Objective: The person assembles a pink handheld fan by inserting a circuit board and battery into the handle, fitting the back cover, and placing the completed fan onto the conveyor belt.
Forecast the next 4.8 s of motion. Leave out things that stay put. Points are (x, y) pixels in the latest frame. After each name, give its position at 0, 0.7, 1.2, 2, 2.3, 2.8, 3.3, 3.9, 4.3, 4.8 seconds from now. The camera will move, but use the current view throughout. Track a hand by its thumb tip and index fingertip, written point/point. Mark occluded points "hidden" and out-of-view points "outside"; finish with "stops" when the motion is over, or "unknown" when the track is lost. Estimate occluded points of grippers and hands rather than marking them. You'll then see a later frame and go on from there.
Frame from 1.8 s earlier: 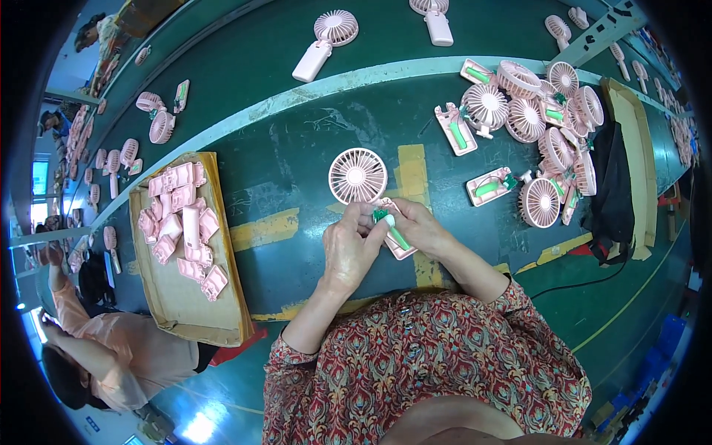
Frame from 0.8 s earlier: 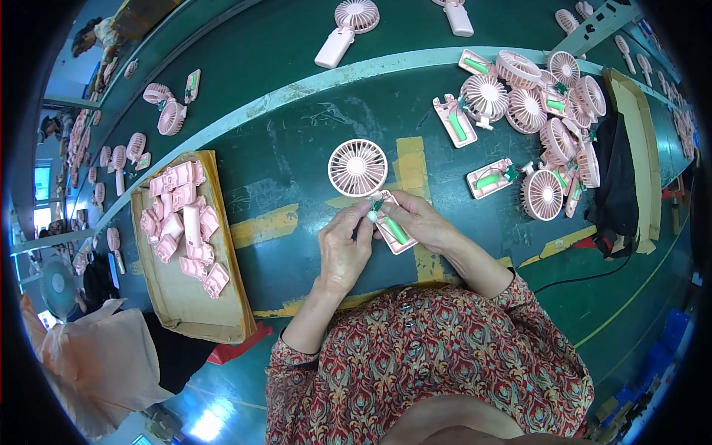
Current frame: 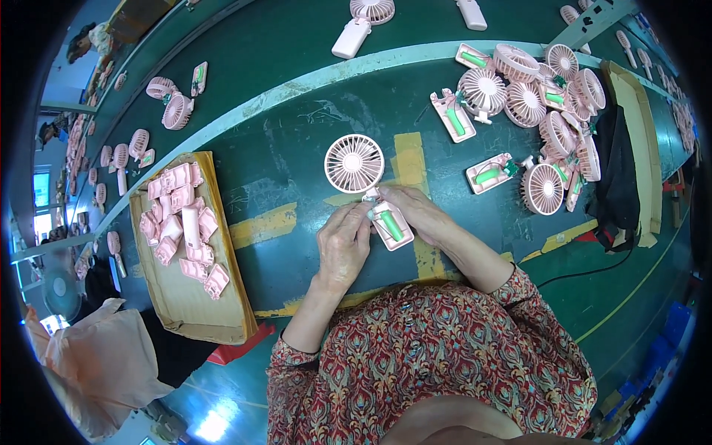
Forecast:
pink handle back cover: (190, 227) (190, 227) (190, 227) (190, 227) (190, 227) (190, 227) (189, 221) (327, 209) (332, 217) (329, 208)
left hand: (366, 218)/(369, 203) (367, 218)/(371, 201) (373, 221)/(381, 206) (362, 230)/(363, 210) (369, 238)/(369, 222) (329, 224)/(329, 213) (197, 223)/(181, 217) (317, 236)/(287, 213) (338, 238)/(313, 224) (361, 224)/(358, 213)
right hand: (382, 183)/(369, 198) (382, 193)/(370, 202) (379, 216)/(368, 200) (386, 194)/(372, 198) (384, 195)/(372, 197) (390, 190)/(375, 195) (393, 191)/(377, 195) (386, 195)/(370, 194) stops

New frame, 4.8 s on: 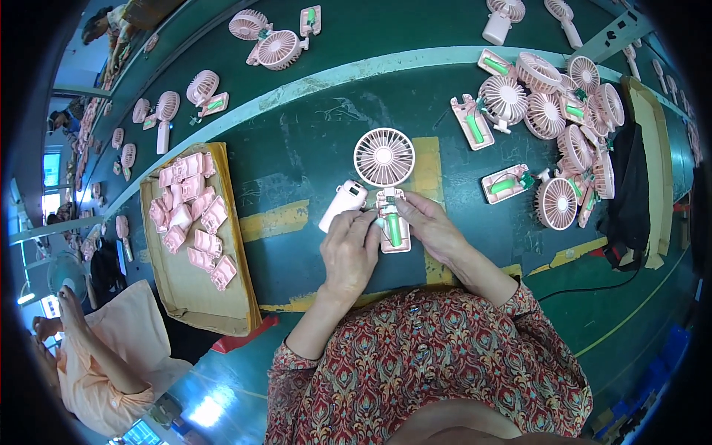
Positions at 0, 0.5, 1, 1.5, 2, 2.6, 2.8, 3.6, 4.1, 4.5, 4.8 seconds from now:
pink handheld fan: (388, 188) (388, 188) (389, 192) (389, 189) (386, 191) (386, 195) (393, 186) (415, 191) (407, 130) outside outside
pink handle back cover: (343, 206) (343, 206) (348, 210) (379, 222) (386, 225) (390, 226) (393, 219) (405, 226) (412, 173) (486, 2) outside
pink handheld fan: (289, 42) (289, 42) (289, 42) (289, 42) (289, 42) (289, 42) (289, 42) (289, 42) (289, 42) (289, 42) outside
left hand: (374, 226)/(371, 214) (385, 226)/(382, 218) (346, 233)/(326, 206) (386, 245)/(360, 210) (393, 249)/(368, 218) (402, 253)/(375, 221) (393, 234)/(382, 225) (412, 243)/(399, 221) (403, 204)/(402, 202) (395, 194)/(395, 192) (397, 196)/(395, 192)
right hand: (398, 200)/(382, 199) (397, 200)/(382, 197) (396, 199)/(381, 195) (398, 208)/(384, 194) (395, 228)/(375, 198) (388, 213)/(380, 201) (401, 202)/(389, 190) (410, 217)/(400, 194) (405, 170)/(398, 154) (473, 19)/(495, 14) (414, 21)/outside

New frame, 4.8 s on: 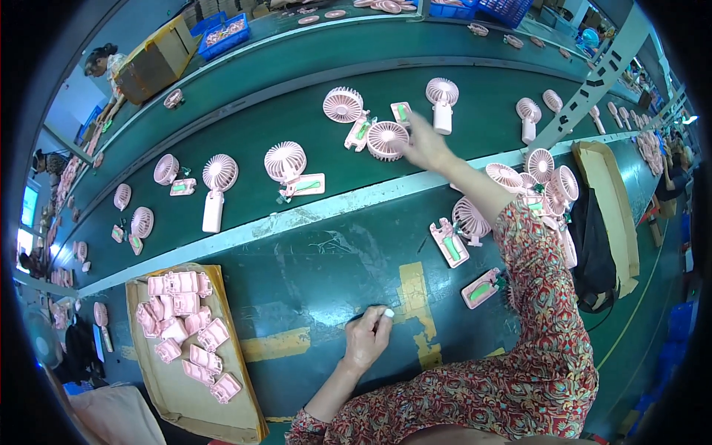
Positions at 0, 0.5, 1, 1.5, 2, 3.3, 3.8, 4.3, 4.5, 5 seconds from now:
pink handheld fan: (392, 133) (378, 221) (342, 352) (337, 382) (321, 388) (358, 341) (366, 330) (364, 326) stops
left hand: (388, 315)/(387, 311) (366, 305)/(352, 283) (348, 364)/(333, 341) (336, 372)/(311, 343) (290, 364)/(274, 335) (339, 320)/(317, 296) (376, 340)/(375, 336) (372, 342)/(362, 329) stops
right hand: (394, 144)/(406, 113) (377, 250)/(380, 204) (336, 329)/(316, 314) (374, 341)/(355, 314) (385, 352)/(372, 342) (368, 351)/(365, 350) (374, 327)/(366, 329) stops

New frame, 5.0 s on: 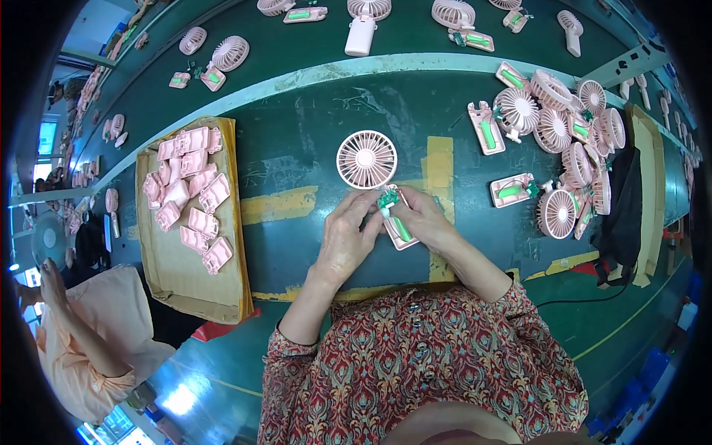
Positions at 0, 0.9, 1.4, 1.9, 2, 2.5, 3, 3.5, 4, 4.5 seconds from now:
left hand: (379, 213)/(379, 192) (384, 212)/(381, 191) (376, 210)/(377, 196) (370, 211)/(368, 205) (369, 213)/(368, 207) (369, 213)/(369, 205) (368, 212)/(370, 204) (374, 215)/(379, 197) (375, 222)/(386, 200) (371, 231)/(377, 206)
right hand: (389, 200)/(380, 199) (401, 191)/(385, 191) (396, 192)/(381, 194) (397, 191)/(381, 196) (401, 187)/(382, 194) (396, 187)/(381, 192) (394, 192)/(379, 197) (395, 195)/(380, 198) (388, 210)/(378, 198) (393, 191)/(378, 197)

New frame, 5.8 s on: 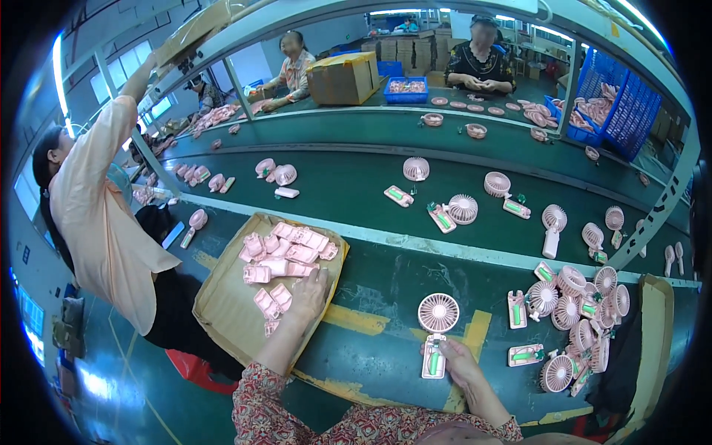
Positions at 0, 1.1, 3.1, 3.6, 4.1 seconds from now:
pink handheld fan: (436, 334) (443, 333) (454, 329) (465, 330) (425, 235)
pink handle back cover: (313, 288) (404, 343) (443, 350) (452, 350) (415, 248)
left hand: (321, 289)/(322, 273) (394, 360)/(391, 341) (441, 360)/(434, 356) (447, 361)/(445, 354) (418, 256)/(413, 251)
right hand: (441, 341)/(429, 340) (447, 342)/(437, 340) (453, 342)/(447, 330) (461, 340)/(454, 330) (477, 314)/(481, 302)

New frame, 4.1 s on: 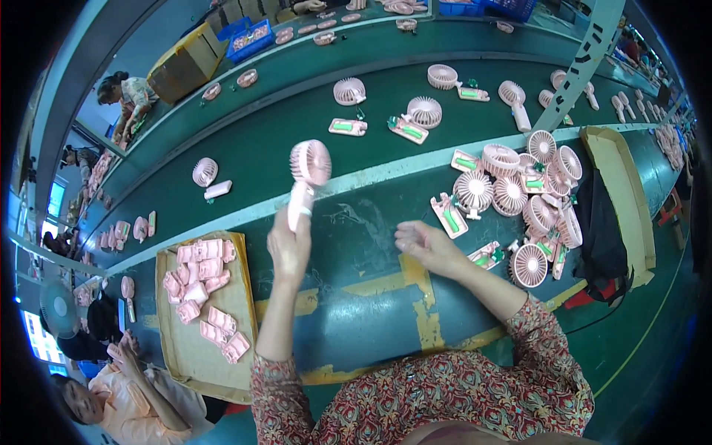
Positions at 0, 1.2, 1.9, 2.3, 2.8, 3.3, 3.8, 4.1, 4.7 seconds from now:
pink handheld fan: (305, 186) (354, 126) stops
pink handle back cover: (299, 207) (359, 140) stops
pink handheld fan: (418, 118) (395, 113) (507, 239) stops
pink handheld fan: (349, 103) (349, 103) (349, 103) (349, 103) (399, 87) (384, 177) (382, 261) (386, 263) (378, 294)
left hand: (305, 213)/(299, 210) (308, 191)/(301, 179) (306, 191)/(303, 180) (304, 193)/(302, 181) (306, 193)/(306, 182) (301, 200)/(298, 192) (360, 266)/(344, 236) (376, 271)/(377, 234) (349, 311)/(341, 277)
right hand: (401, 243)/(401, 226) (370, 139)/(371, 128) (524, 184)/(514, 180) (483, 135)/(474, 124) (387, 116)/(387, 106) (385, 218)/(378, 213) (424, 262)/(427, 237) (407, 298)/(423, 263) (417, 285)/(416, 277)

